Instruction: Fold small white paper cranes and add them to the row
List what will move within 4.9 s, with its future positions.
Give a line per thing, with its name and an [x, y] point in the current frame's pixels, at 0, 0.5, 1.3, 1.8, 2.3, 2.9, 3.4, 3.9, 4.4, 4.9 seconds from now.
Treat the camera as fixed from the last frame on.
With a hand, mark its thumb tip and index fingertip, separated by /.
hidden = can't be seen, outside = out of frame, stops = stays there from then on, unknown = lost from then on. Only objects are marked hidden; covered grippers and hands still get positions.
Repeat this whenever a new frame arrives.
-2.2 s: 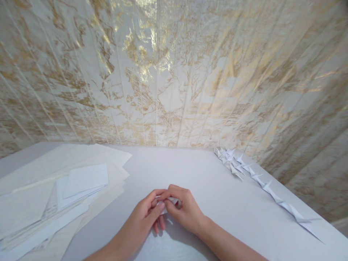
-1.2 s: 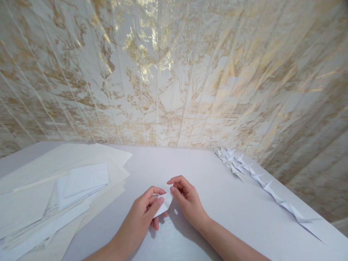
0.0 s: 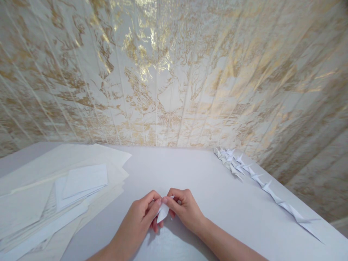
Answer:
white paper crane being folded: [164, 209] [162, 203] [162, 203] [162, 205] [163, 203] [171, 186] [161, 196] [160, 196] [159, 193] [158, 194]
left hand: [165, 198]/[164, 214] [168, 201]/[164, 207] [168, 202]/[167, 210] [169, 203]/[166, 216] [167, 205]/[165, 213] [155, 199]/[161, 188] [161, 206]/[164, 190] [160, 206]/[164, 192] [159, 191]/[161, 192] [163, 197]/[160, 194]
right hand: [161, 198]/[169, 211] [160, 202]/[167, 211] [164, 195]/[170, 203] [163, 196]/[166, 197] [164, 193]/[168, 201] [178, 176]/[176, 186] [168, 186]/[166, 190] [167, 183]/[165, 189] [161, 193]/[162, 191] [160, 196]/[163, 193]

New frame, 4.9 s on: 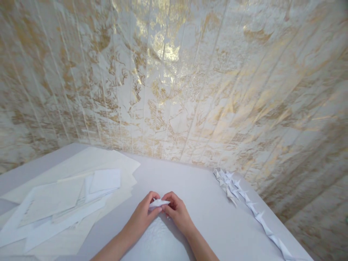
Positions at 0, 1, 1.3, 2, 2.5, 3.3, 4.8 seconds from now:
left hand: [162, 206]/[160, 203] [158, 200]/[154, 207] [156, 198]/[155, 204] [158, 206]/[157, 206] [157, 204]/[155, 209] [155, 204]/[153, 210] [157, 202]/[157, 200]
right hand: [160, 205]/[163, 203] [162, 207]/[163, 210] [162, 203]/[164, 209] [164, 203]/[163, 208] [162, 206]/[160, 207] [162, 206]/[161, 206] [161, 203]/[160, 204]

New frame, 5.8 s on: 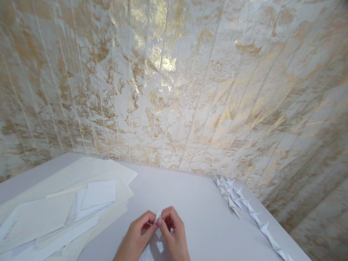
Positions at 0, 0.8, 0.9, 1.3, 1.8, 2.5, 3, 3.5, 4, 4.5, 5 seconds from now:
white paper crane being folded: [158, 220] [156, 227] [155, 227] [156, 227] [151, 225] [153, 221] [153, 221] [153, 222] [153, 228] [152, 230] [154, 226]
left hand: [161, 222]/[157, 231] [159, 220]/[149, 230] [159, 220]/[150, 230] [159, 219]/[153, 230] [157, 217]/[153, 226] [156, 213]/[153, 224] [157, 214]/[155, 225] [157, 213]/[154, 222] [157, 218]/[161, 223] [158, 221]/[160, 229] [159, 219]/[153, 228]
right hand: [158, 219]/[161, 225] [158, 219]/[161, 225] [159, 218]/[162, 225] [161, 217]/[163, 225] [156, 222]/[157, 228] [164, 213]/[159, 222] [163, 215]/[158, 228] [161, 224]/[159, 215] [157, 229]/[155, 226] [156, 230]/[156, 235] [153, 224]/[157, 225]

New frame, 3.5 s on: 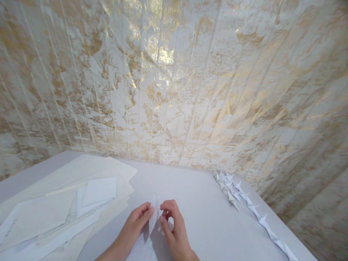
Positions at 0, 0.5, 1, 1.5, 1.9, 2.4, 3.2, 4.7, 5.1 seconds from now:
white paper crane being folded: [154, 216] [154, 222] [153, 224] [155, 220] [155, 219] [156, 219] [161, 217] [159, 222] [158, 218]
left hand: [158, 208]/[155, 216] [158, 212]/[161, 217] [159, 215]/[161, 223] [160, 213]/[153, 222] [157, 209]/[155, 219] [157, 210]/[155, 220] [162, 215]/[155, 226] [159, 213]/[154, 227] [157, 212]/[153, 226]
right hand: [162, 218]/[159, 210] [157, 223]/[156, 220] [157, 224]/[157, 228] [154, 218]/[158, 219] [157, 215]/[160, 223] [157, 213]/[157, 223] [162, 212]/[163, 221] [160, 212]/[162, 222] [160, 213]/[161, 219]

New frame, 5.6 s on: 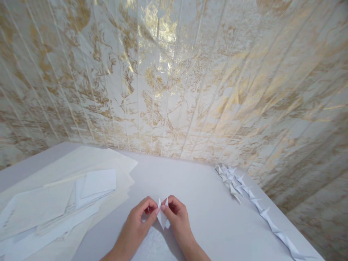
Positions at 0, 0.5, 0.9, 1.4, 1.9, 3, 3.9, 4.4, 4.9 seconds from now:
white paper crane being folded: [162, 215] [161, 216] [160, 207] [162, 210] [162, 211] [164, 208] [165, 206] [166, 205] [163, 209]
right hand: [162, 204]/[163, 209] [160, 205]/[162, 211] [160, 207]/[159, 213] [159, 209]/[155, 210] [160, 209]/[156, 208] [160, 209]/[157, 211] stops

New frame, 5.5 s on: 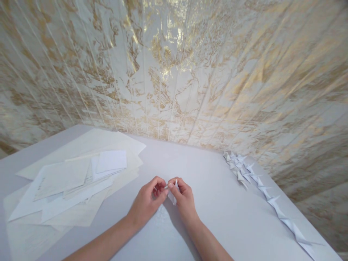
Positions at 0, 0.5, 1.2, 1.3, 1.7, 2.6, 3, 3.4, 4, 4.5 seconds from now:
white paper crane being folded: [172, 193] [172, 193] [169, 193] [167, 192] [164, 194] [163, 197] [160, 203] [159, 198] [163, 196] [165, 192]
left hand: [167, 190]/[166, 193] [166, 189]/[165, 194] [168, 188]/[164, 196] [167, 186]/[163, 194] [167, 186]/[160, 195] [169, 188]/[161, 197] [167, 191]/[160, 198] [169, 189]/[162, 198] [171, 191]/[164, 201] [172, 191]/[169, 198]
right hand: [170, 184]/[169, 191] [169, 185]/[169, 191] [168, 185]/[168, 189] [168, 184]/[167, 185] [168, 186]/[167, 190] [169, 185]/[170, 188] [165, 188]/[166, 190] [167, 187]/[169, 192] [184, 173]/[182, 186] [173, 181]/[174, 192]

